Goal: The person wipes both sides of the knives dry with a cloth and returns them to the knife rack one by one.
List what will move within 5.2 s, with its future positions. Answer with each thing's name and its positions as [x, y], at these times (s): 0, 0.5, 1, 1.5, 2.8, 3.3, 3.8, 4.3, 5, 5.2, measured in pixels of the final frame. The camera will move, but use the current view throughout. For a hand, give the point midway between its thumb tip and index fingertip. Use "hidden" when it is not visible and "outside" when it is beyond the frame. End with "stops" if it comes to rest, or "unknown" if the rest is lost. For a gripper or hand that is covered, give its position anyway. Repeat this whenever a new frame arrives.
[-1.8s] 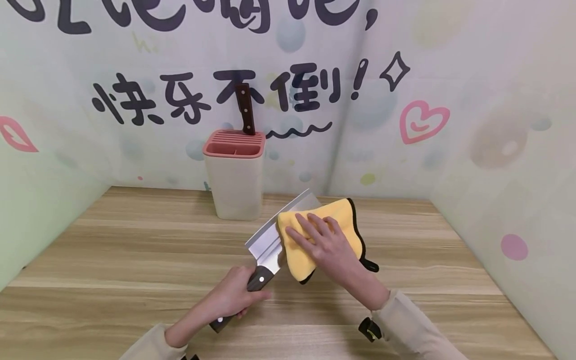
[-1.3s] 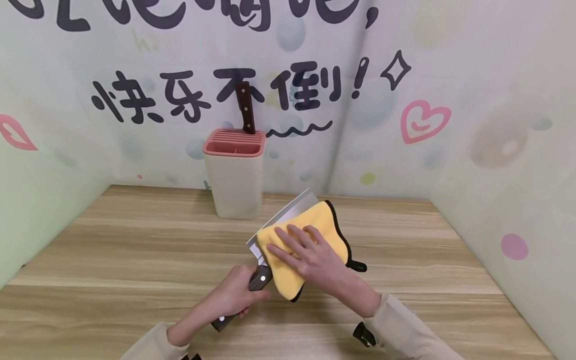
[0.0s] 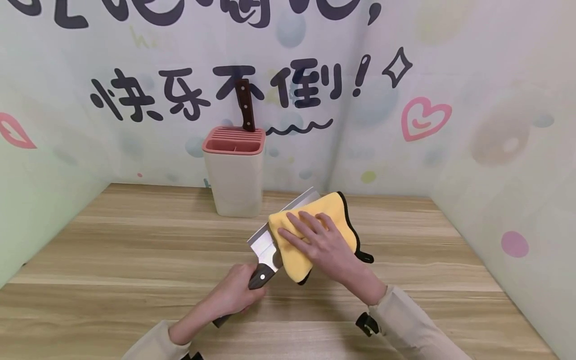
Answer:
steel cleaver with dark handle: [269, 252] [271, 250] [269, 248] [267, 244] [273, 241] [269, 244] [260, 254] [260, 255] [271, 247] [273, 247]
yellow cloth with black trim: [313, 234] [326, 227] [340, 221] [346, 218] [334, 220] [317, 229] [302, 239] [302, 239] [319, 225] [325, 221]
left hand: [262, 287] [262, 288] [255, 278] [256, 274] [266, 264] [268, 265] [269, 269] [268, 273] stops
right hand: [292, 232] [306, 220] [323, 213] [331, 215] [317, 212] [294, 223] [278, 242] [279, 243] [298, 221] [304, 216]

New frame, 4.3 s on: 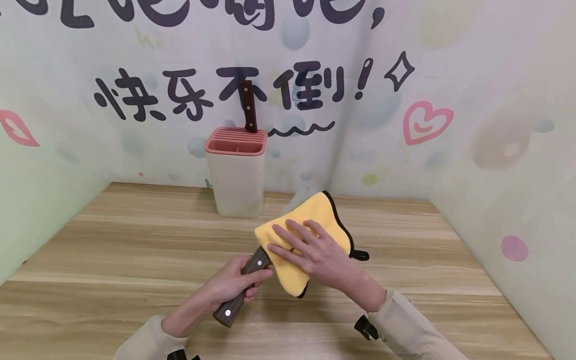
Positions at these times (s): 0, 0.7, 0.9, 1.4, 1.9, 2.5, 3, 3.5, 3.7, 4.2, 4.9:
steel cleaver with dark handle: [262, 256] [272, 248] [274, 248] [276, 250] [275, 251] [275, 250] [274, 248] [269, 249] [266, 251] [260, 256] [270, 247]
yellow cloth with black trim: [303, 240] [321, 226] [326, 222] [340, 216] [347, 213] [344, 214] [326, 227] [314, 235] [309, 239] [302, 245] [317, 233]
right hand: [281, 244] [300, 222] [305, 217] [321, 208] [329, 204] [323, 205] [304, 221] [290, 233] [285, 239] [280, 248] [296, 233]

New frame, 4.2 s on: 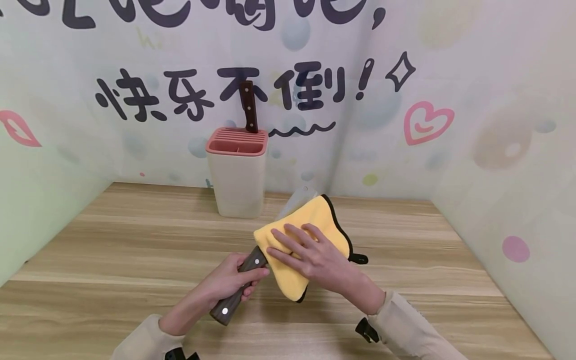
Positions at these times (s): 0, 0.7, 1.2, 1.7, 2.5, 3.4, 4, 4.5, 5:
steel cleaver with dark handle: [260, 256] [271, 248] [274, 249] [275, 248] [274, 248] [275, 246] [269, 246] [263, 249] [268, 247]
yellow cloth with black trim: [302, 245] [318, 234] [330, 223] [344, 217] [349, 216] [333, 228] [315, 240] [309, 245] [316, 240]
right hand: [280, 249] [297, 234] [311, 219] [326, 212] [328, 209] [311, 220] [292, 237] [287, 249] [294, 241]

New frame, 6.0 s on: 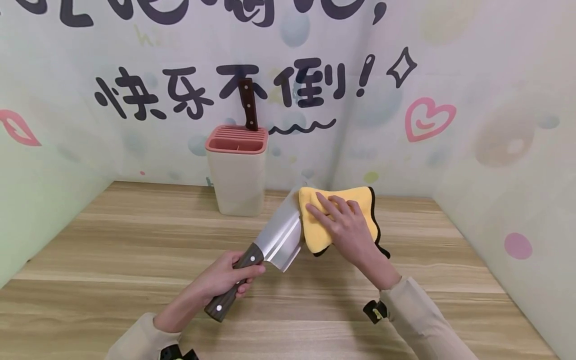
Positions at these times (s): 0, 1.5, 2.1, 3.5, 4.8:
yellow cloth with black trim: [337, 218] [340, 222] [321, 238] [317, 237] [348, 215]
right hand: [318, 211] [318, 214] [298, 233] [294, 238] [329, 209]

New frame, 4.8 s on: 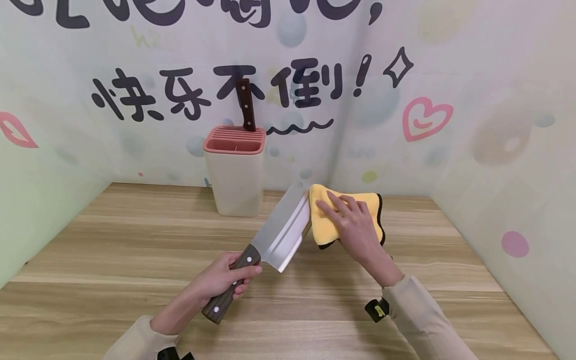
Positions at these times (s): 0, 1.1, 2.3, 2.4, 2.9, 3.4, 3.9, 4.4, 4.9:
steel cleaver with dark handle: [269, 245] [270, 241] [258, 252] [259, 253] [265, 251] [273, 249] stops
yellow cloth with black trim: [346, 215] [332, 228] [305, 245] [305, 245] [309, 236] [325, 222] [333, 216] [342, 218] [341, 218]
right hand: [327, 209] [310, 223] [282, 249] [281, 249] [285, 239] [303, 216] [314, 211] [324, 211] [321, 211]

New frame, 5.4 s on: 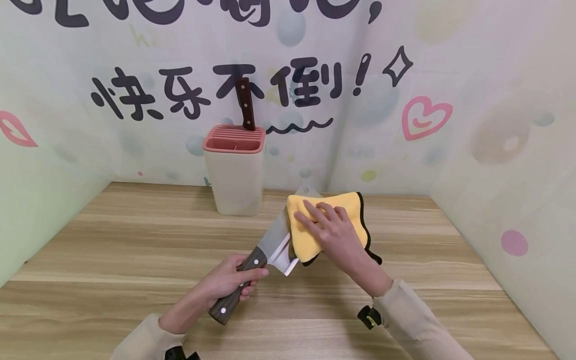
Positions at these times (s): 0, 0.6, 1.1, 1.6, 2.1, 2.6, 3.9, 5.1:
steel cleaver with dark handle: [273, 246] [263, 249] [257, 253] [267, 245] [272, 247] [273, 247] [270, 237] [260, 247]
yellow cloth with black trim: [328, 225] [306, 242] [302, 245] [312, 234] [329, 221] [344, 215] [319, 237] [302, 247]
left hand: [264, 272] [264, 271] [263, 270] [263, 271] [263, 273] [264, 274] [266, 258] [263, 247]
right hand: [306, 218] [282, 241] [278, 247] [290, 232] [309, 215] [326, 208] [296, 231] [277, 240]

